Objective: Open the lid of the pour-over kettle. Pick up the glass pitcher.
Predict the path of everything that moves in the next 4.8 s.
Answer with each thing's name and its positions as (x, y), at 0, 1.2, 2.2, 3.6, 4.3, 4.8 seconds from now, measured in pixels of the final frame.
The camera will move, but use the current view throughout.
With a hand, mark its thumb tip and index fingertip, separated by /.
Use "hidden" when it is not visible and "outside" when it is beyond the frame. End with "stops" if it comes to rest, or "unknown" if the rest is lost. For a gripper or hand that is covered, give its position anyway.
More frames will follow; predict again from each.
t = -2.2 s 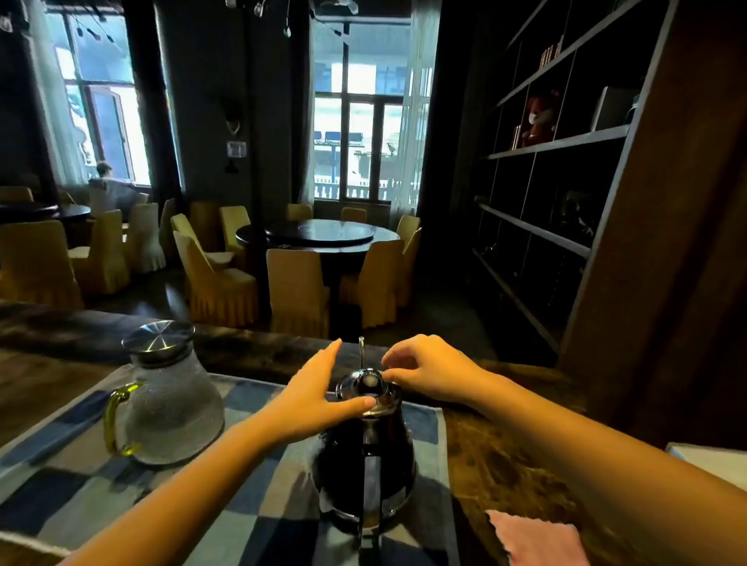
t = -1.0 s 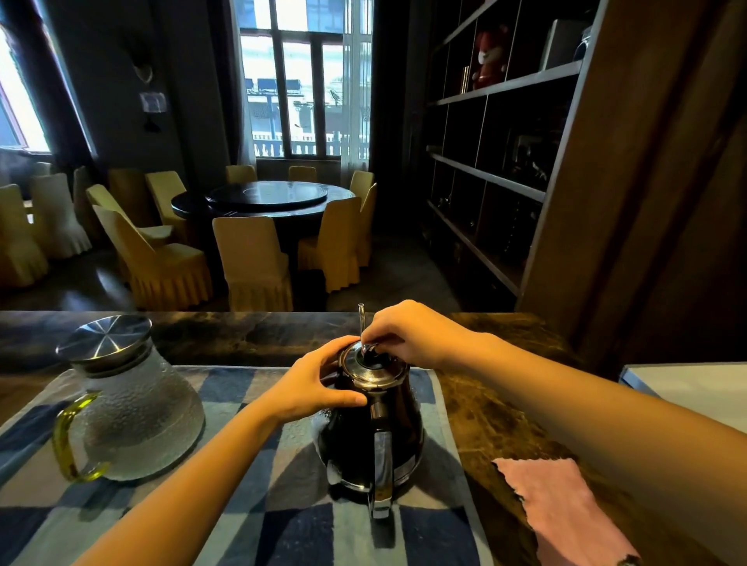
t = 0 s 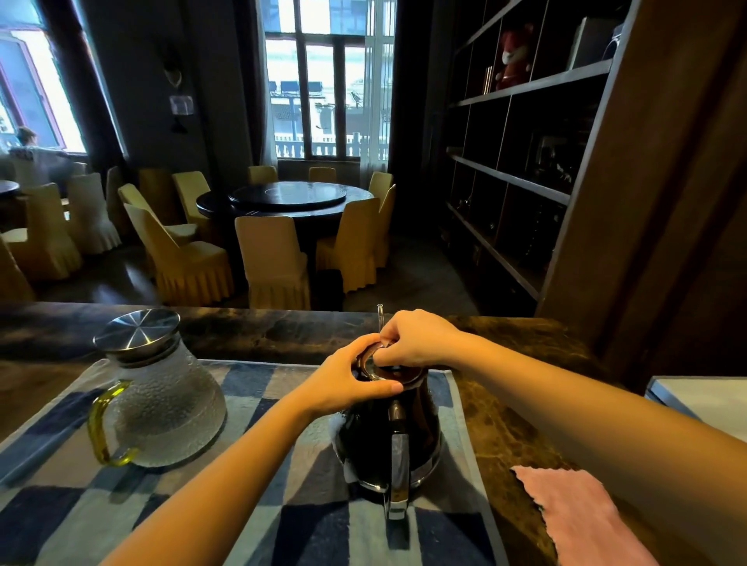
round metal kettle lid: (383, 363) (382, 366) (487, 354) (473, 411) stops
left hand: (401, 385)/(394, 334) (402, 382)/(396, 335) (431, 386)/(412, 327) (407, 384)/(378, 325) (25, 346)/(27, 318) (136, 358)/(150, 345)
right hand: (371, 354)/(388, 360) (384, 349)/(380, 355) (492, 347)/(487, 345) (404, 320)/(397, 313) (96, 382)/(114, 318) (62, 419)/(115, 328)

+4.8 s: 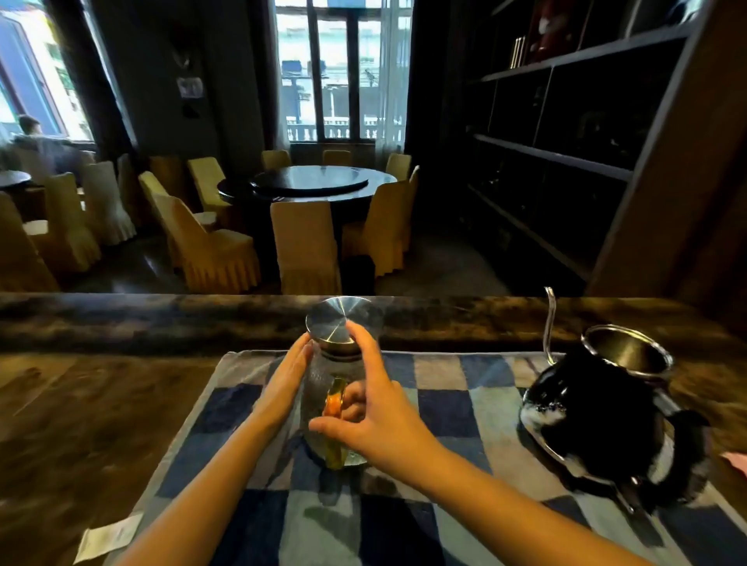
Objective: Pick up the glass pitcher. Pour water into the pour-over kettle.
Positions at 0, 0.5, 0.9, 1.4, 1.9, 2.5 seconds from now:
glass pitcher with yellow handle: (338, 387) (359, 399) (362, 404) (376, 414) (556, 351) outside
left hand: (319, 350)/(333, 335) (342, 354)/(344, 354) (347, 378)/(346, 362) (381, 409)/(346, 364) (593, 320)/(533, 279) outside
right hand: (310, 420)/(346, 318) (384, 407)/(380, 327) (384, 394)/(391, 370) (408, 368)/(423, 407) (654, 259)/(721, 300) outside

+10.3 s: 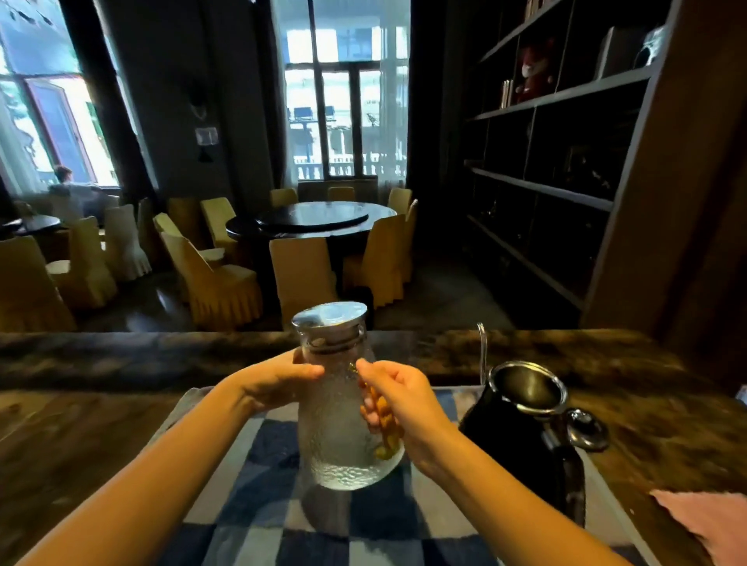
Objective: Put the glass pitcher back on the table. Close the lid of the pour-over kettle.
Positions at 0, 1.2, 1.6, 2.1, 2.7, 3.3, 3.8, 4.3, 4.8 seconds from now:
round metal kettle lid: (586, 429) (586, 429) (586, 429) (586, 429) (586, 429) (586, 429) (584, 427) (555, 349) (513, 374)
glass pitcher with yellow handle: (344, 403) (335, 434) (351, 436) stops
pink cloth: (708, 524) (708, 524) (708, 524) (708, 524) outside (692, 512) (696, 522) stops
black gooseneck pour-over kettle: (525, 438) (525, 438) (525, 438) (525, 438) (550, 447) (540, 445) (535, 445) (541, 452) (541, 452)
left hand: (333, 377)/(350, 351) (313, 409)/(326, 373) (341, 408)/(312, 372) (579, 460)/(565, 454) (540, 435)/(574, 473) (512, 430)/(536, 472) (502, 432)/(512, 466) (546, 449)/(534, 456) (564, 447)/(539, 452)
right hand: (352, 363)/(359, 391) (339, 459)/(326, 450) (475, 439)/(450, 414) (633, 449)/(615, 442) (697, 528)/(661, 485) (654, 464)/(651, 471) (598, 422)/(594, 409) (569, 339)/(573, 351) (513, 364)/(509, 357)

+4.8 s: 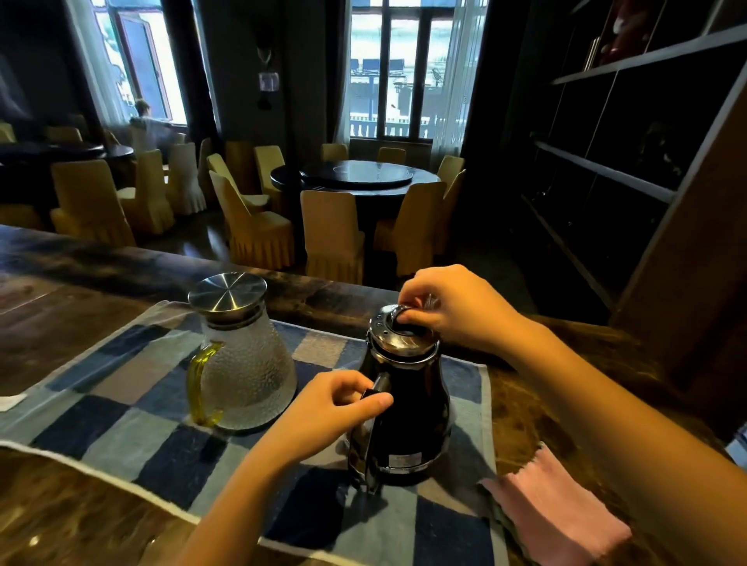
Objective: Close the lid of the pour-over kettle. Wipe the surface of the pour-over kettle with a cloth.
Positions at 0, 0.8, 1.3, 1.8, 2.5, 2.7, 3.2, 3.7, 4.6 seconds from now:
round metal kettle lid: (403, 329) (402, 345) (401, 340) stops
pink cloth: (553, 510) (553, 510) (553, 510) (544, 516) (491, 405) (443, 430) (436, 436) (445, 409) (444, 414)
left hand: (393, 397)/(389, 402) (392, 399)/(396, 406) (390, 394)/(396, 416) (395, 389)/(398, 417) (438, 380)/(390, 298) (424, 377)/(399, 313) stops
right hand: (393, 316)/(395, 308) (378, 342)/(370, 318) (404, 326)/(400, 305) (536, 495)/(556, 446) (477, 392)/(467, 387) (463, 397)/(445, 395) (443, 412)/(453, 384) (438, 370)/(419, 362) (446, 369)/(422, 358)

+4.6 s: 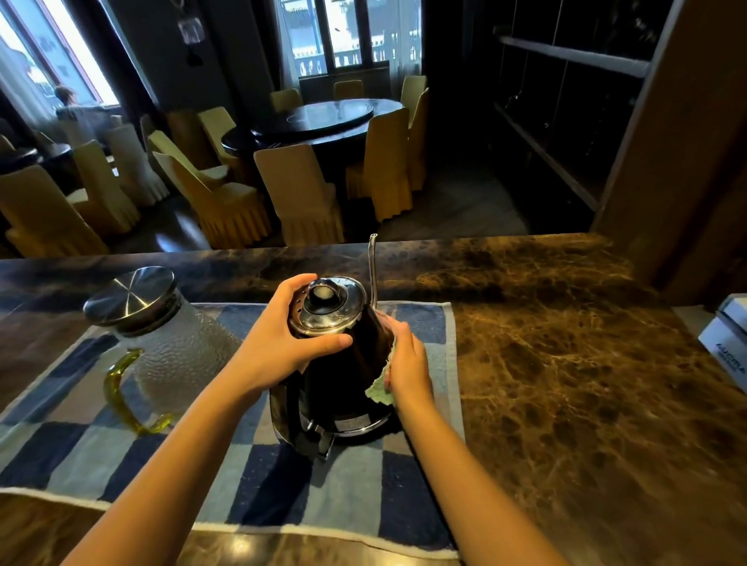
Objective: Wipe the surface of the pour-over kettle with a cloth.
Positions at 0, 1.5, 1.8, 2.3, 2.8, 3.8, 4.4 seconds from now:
round metal kettle lid: (326, 303) (326, 304) (328, 300) (307, 305) stops
pink cloth: (384, 373) (366, 383) (384, 356) (345, 385) (397, 366) (307, 417) (427, 338)
black gooseneck pour-over kettle: (335, 373) (329, 373) (339, 369) (321, 375) (317, 362) stops
left hand: (348, 343)/(322, 274) (350, 342)/(321, 272) (352, 333)/(318, 272) (306, 320)/(282, 284) (327, 401)/(313, 379) (304, 373)/(305, 378) (299, 380)/(295, 354)
right hand: (395, 320)/(368, 315) (370, 362)/(383, 325) (378, 296)/(357, 302) (338, 384)/(358, 335) (424, 337)/(403, 330) (295, 434)/(290, 411) (463, 327)/(436, 317)

